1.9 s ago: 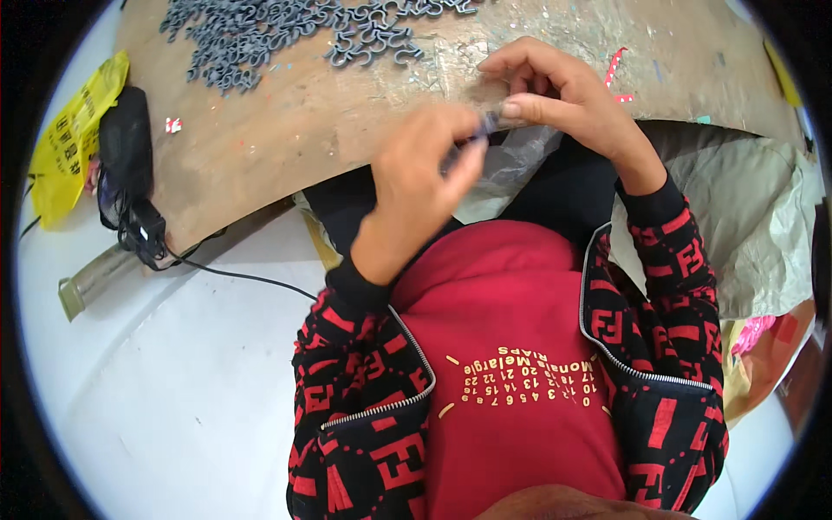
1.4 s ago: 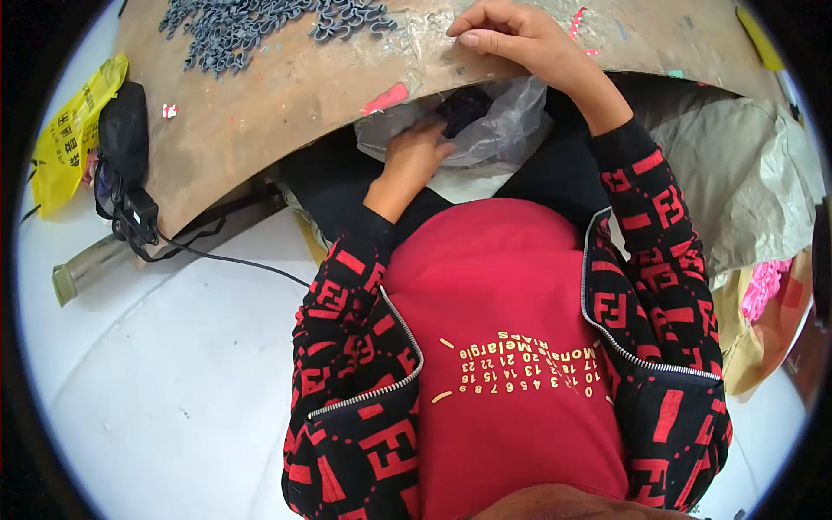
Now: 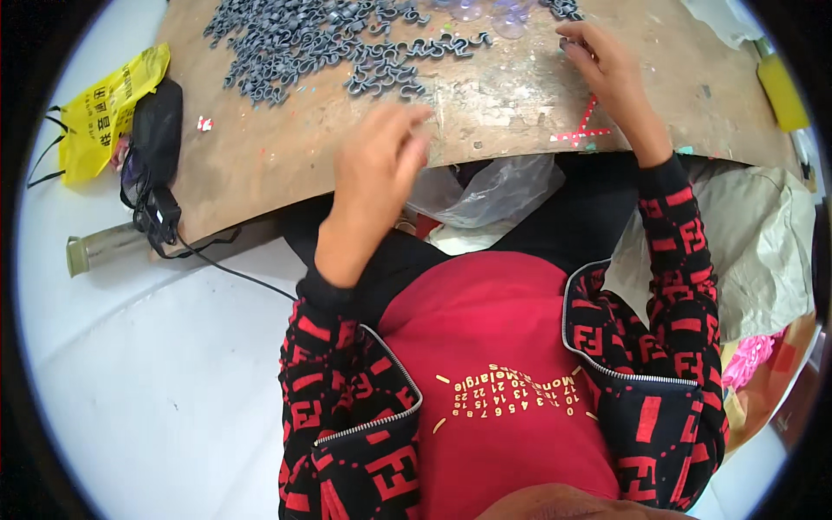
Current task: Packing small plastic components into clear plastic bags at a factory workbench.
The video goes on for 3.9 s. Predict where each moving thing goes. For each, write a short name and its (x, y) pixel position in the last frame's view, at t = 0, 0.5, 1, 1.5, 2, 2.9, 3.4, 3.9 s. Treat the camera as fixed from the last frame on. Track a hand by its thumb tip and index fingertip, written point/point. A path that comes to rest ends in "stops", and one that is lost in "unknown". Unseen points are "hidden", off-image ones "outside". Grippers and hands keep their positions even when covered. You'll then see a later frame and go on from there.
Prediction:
gray plastic clip: (566, 43) (522, 88) (517, 87) (508, 92) (497, 98) (483, 94) (501, 108) (498, 105)
translucent purple suction cup: hidden hidden hidden hidden (413, 62) (453, 86) (475, 106) (492, 117)
translucent purple suction cup: hidden hidden hidden hidden (436, 53) (483, 64) stops
left hand: (424, 143)/(429, 119) (413, 104)/(415, 87) (406, 82)/(404, 65) outside (415, 63)/(413, 55) (443, 89)/(449, 81) (457, 101)/(460, 109) (472, 104)/(481, 113)
right hand: (570, 47)/(563, 31) (536, 89)/(523, 74) (524, 93)/(517, 76) (515, 106)/(523, 95) (505, 105)/(494, 90) (498, 99)/(490, 79) (513, 108)/(504, 94) (515, 116)/(510, 95)

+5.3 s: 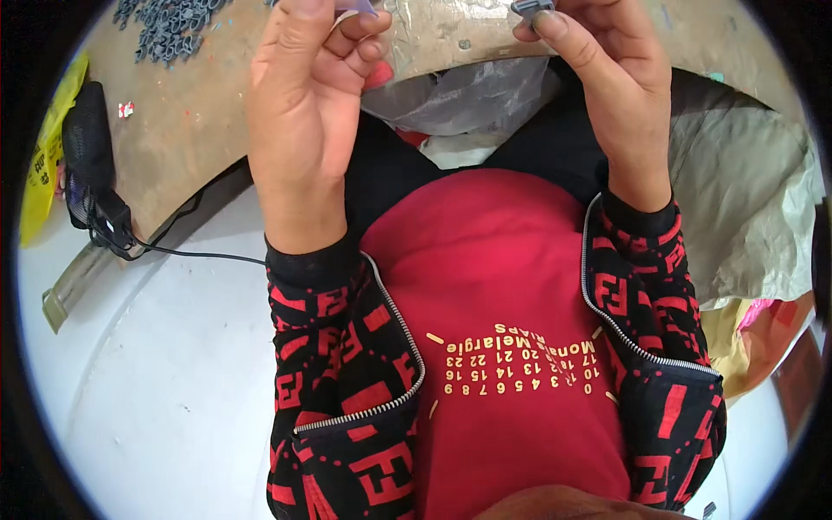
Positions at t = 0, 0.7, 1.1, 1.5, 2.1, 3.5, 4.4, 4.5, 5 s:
gray plastic clip: (530, 8) (519, 0) (505, 4) (504, 9) (493, 8) (478, 14) (472, 1) (472, 2) (463, 3)
translucent purple suction cup: (356, 6) (447, 25) (456, 15) (461, 18) (450, 12) (443, 20) (426, 15) (431, 17) (421, 13)
left hand: outside (431, 20)/(450, 23) (453, 20)/(453, 28) (479, 40)/(461, 33) (467, 40)/(451, 32) (460, 36)/(439, 38) (439, 37)/(424, 39) (445, 38)/(428, 34) (435, 30)/(417, 30)
right hand: (607, 53)/(602, 8) (538, 13)/outside (523, 17)/outside (520, 22)/outside (508, 23)/outside (489, 26)/outside (496, 8)/outside (487, 14)/outside (474, 19)/outside

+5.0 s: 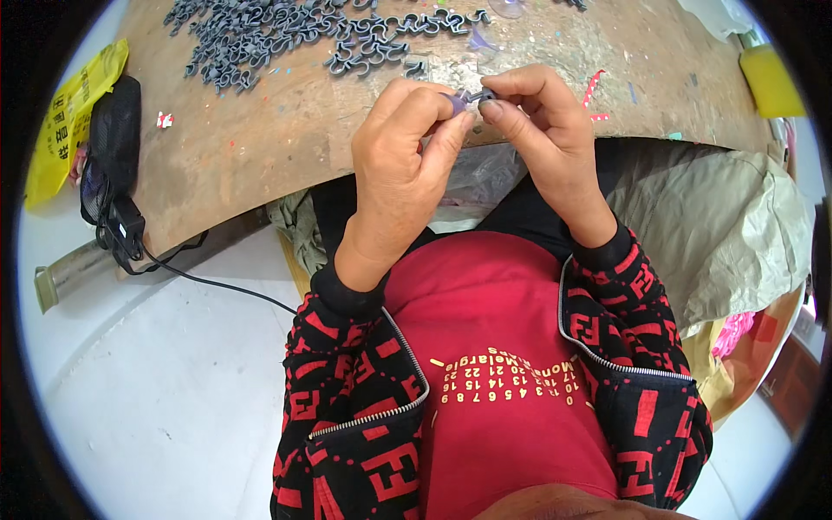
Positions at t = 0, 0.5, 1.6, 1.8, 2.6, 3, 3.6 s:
gray plastic clip: (484, 96) (479, 90) (463, 101) (454, 120) (461, 123) (466, 124) hidden
translucent purple suction cup: (455, 103) (450, 96) (450, 105) (442, 126) (445, 123) (448, 127) (454, 134)
left hand: (463, 117)/(451, 115) (459, 110)/(446, 113) (431, 129)/(432, 121) (429, 142)/(427, 133) (436, 136)/(434, 133) (437, 147)/(444, 140) (444, 157)/(446, 149)
right hand: (490, 110)/(486, 87) (488, 99)/(482, 79) (478, 107)/(468, 72) (462, 124)/(456, 101) (462, 126)/(460, 107) (472, 128)/(461, 112) (469, 136)/(462, 120)

